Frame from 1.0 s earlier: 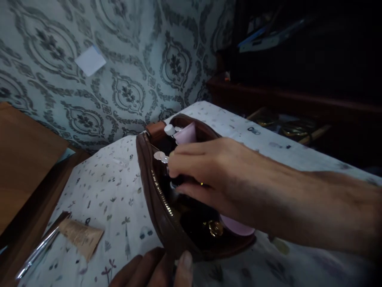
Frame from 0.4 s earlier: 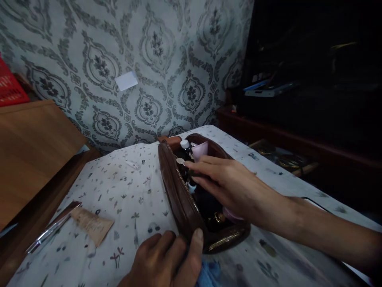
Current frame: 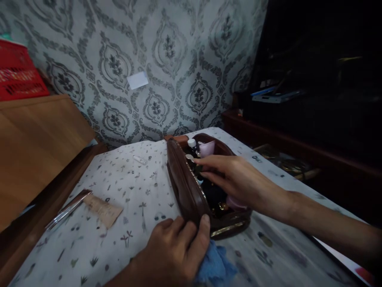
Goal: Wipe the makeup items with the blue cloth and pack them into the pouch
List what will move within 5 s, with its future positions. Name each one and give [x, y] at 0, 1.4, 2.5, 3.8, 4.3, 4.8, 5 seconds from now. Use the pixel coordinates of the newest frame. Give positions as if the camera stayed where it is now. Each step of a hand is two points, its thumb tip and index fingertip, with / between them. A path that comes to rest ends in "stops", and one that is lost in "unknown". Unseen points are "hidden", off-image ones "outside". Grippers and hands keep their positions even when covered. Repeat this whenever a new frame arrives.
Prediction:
blue cloth: [215, 265] [146, 183] [135, 217] [127, 223] [134, 237] [133, 231] [133, 230]
slim white makeup stick: [140, 159] hidden [147, 222] [133, 240] [144, 224] [144, 229] [144, 233]
left hand: [199, 242]/[207, 217] [137, 190]/[143, 184] [138, 223]/[139, 221] [124, 212]/[140, 212] [138, 235]/[150, 231] [141, 226]/[141, 233] [140, 220]/[137, 231]
right hand: [202, 169]/[192, 169] [155, 221]/[150, 208] [149, 224]/[152, 214] [131, 249]/[140, 247] [134, 244]/[155, 250] [138, 235]/[148, 234] [142, 230]/[148, 228]

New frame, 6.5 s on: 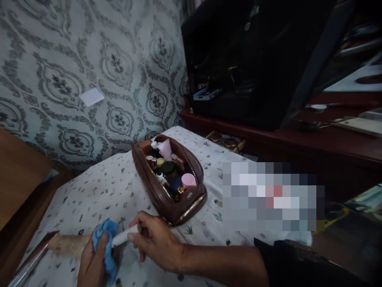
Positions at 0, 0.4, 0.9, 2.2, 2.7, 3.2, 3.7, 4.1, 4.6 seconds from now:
blue cloth: [107, 246] [108, 238] [105, 222] [127, 238] hidden hidden hidden hidden [132, 163]
slim white makeup stick: [125, 236] [117, 245] [112, 233] [117, 234] [151, 169] [161, 154] [140, 145] hidden hidden
left hand: [109, 230]/[109, 231] [113, 223]/[116, 222] [109, 208]/[114, 208] [122, 207]/[130, 221] [133, 170]/[147, 149] [134, 163]/[144, 160] [128, 166]/[138, 158] [128, 168]/[138, 158] [130, 168]/[139, 155]
right hand: [129, 237]/[132, 232] [113, 276]/[111, 256] [107, 270]/[106, 251] [130, 246]/[131, 238] [157, 182]/[164, 183] [169, 149]/[170, 149] [141, 141]/[139, 140] [138, 148]/[136, 148] [134, 159]/[135, 154]

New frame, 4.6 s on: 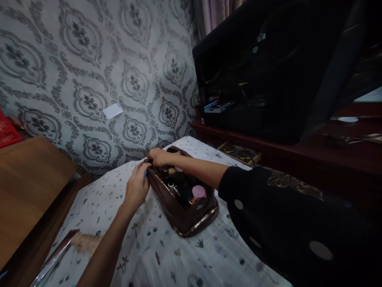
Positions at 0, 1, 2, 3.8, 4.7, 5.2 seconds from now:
blue cloth: [146, 172] [147, 173] hidden [153, 228] [73, 237] hidden
shiny metallic cosmetic tube: [56, 257] [56, 257] [56, 257] [56, 257] [56, 257] [66, 243]
left hand: [144, 177]/[152, 165] [146, 176]/[152, 165] [145, 176]/[152, 163] [154, 239]/[160, 227] [74, 236]/[77, 234] [62, 254]/[57, 252]
right hand: [147, 168]/[148, 163] [148, 180]/[150, 180] unknown

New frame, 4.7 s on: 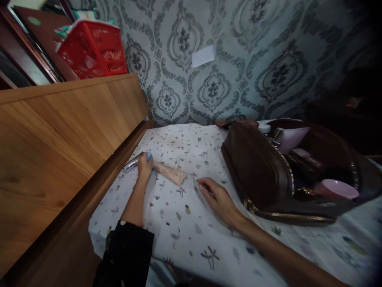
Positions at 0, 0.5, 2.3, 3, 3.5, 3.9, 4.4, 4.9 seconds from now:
blue cloth: [149, 156] hidden hidden [197, 179] [212, 197] [185, 186] [185, 182] [206, 184]
shiny metallic cosmetic tube: [133, 163] [140, 158] [201, 188] [214, 197] [206, 190] [210, 193] [210, 191] [213, 192]
left hand: [150, 156]/[150, 156] [142, 162]/[138, 160] unknown
right hand: [200, 186]/[196, 185] [201, 188]/[196, 189] [208, 183]/[202, 178] [211, 208]/[210, 183] [216, 205]/[215, 186] [216, 205]/[215, 190] [216, 203]/[214, 188] [217, 199]/[211, 186]

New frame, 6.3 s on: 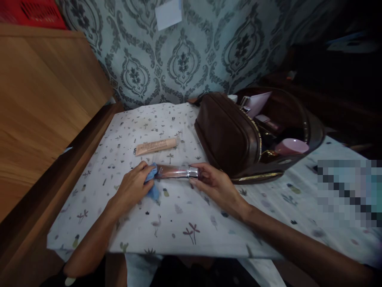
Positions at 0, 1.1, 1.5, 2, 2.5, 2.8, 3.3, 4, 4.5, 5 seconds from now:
blue cloth: [152, 181] [146, 175] [159, 179] [160, 159] [156, 171] [149, 166] [143, 157] [151, 160] [160, 164] [163, 176]
shiny metallic cosmetic tube: [178, 171] [173, 176] [180, 158] [184, 179] [180, 182] [172, 174] [171, 168] [177, 172] [186, 162] [189, 159]
left hand: [149, 177]/[156, 170] [152, 169]/[156, 163] [166, 169]/[165, 167] [167, 149]/[168, 136] [165, 151]/[165, 162] [156, 145]/[155, 163] [151, 145]/[148, 145] [146, 149]/[152, 136] [163, 167]/[162, 144] [160, 158]/[163, 153]
right hand: [189, 179]/[189, 168] [189, 183]/[185, 169] [177, 157]/[174, 158] [178, 161]/[173, 176] [173, 175]/[171, 184] [173, 178]/[170, 179] [172, 180]/[170, 168] [177, 172]/[171, 173] [186, 160]/[176, 161] [188, 156]/[180, 156]

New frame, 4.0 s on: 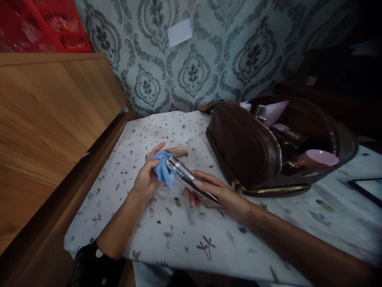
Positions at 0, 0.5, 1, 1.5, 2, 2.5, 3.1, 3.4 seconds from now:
blue cloth: [164, 167] [172, 172] [175, 184] [169, 174] [170, 166] [163, 171] [157, 167] [159, 166]
shiny metallic cosmetic tube: [191, 181] [200, 172] [202, 168] [200, 171] [198, 195] [189, 189] [184, 179] [183, 181]
left hand: [159, 156]/[164, 144] [176, 175]/[174, 152] [173, 166]/[175, 161] [169, 166]/[174, 157] [174, 168]/[177, 171] [163, 158]/[160, 177] [156, 151]/[156, 169] [156, 152]/[155, 171]
right hand: [191, 181]/[184, 182] [200, 169]/[189, 170] [202, 166]/[193, 165] [198, 167]/[190, 165] [190, 184]/[186, 197] [188, 181]/[189, 194] [184, 197]/[183, 171] [190, 178]/[187, 173]

